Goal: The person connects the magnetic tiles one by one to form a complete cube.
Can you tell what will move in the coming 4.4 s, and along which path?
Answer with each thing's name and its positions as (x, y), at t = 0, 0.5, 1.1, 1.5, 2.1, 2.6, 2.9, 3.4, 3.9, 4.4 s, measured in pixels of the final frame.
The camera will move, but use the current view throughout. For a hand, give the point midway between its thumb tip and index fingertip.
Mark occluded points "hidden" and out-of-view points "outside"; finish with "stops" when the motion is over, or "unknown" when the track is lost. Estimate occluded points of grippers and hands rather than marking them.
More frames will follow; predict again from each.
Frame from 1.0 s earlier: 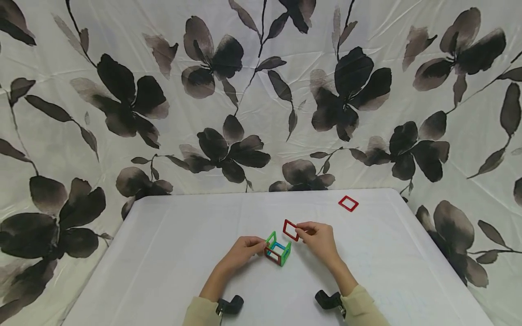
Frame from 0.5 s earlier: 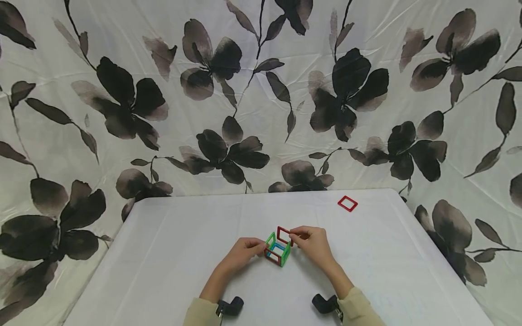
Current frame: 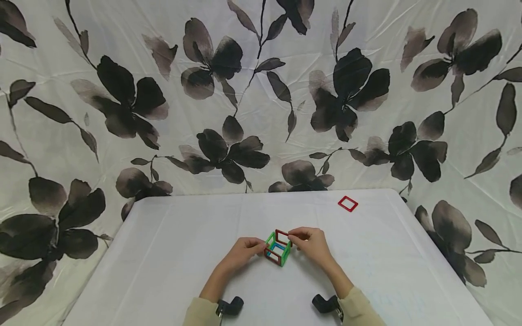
right hand: (280, 234) (280, 236) (279, 236) (279, 236) (279, 236) (278, 234) (277, 230) (278, 226) (310, 202) (337, 195)

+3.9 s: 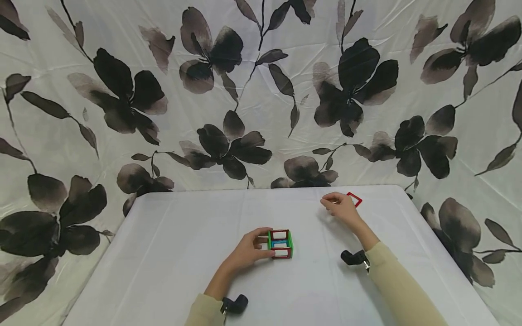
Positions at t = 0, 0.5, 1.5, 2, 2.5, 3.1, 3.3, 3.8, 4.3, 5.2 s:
red square magnetic tile: (352, 200) (352, 200) (351, 200) (350, 201) (328, 211) (302, 223) (295, 226) (286, 232) (281, 236) (280, 238)
right hand: (312, 199) (341, 192) (345, 202) (343, 201) (324, 211) (297, 223) (291, 226) (282, 232) (277, 235) (276, 237)

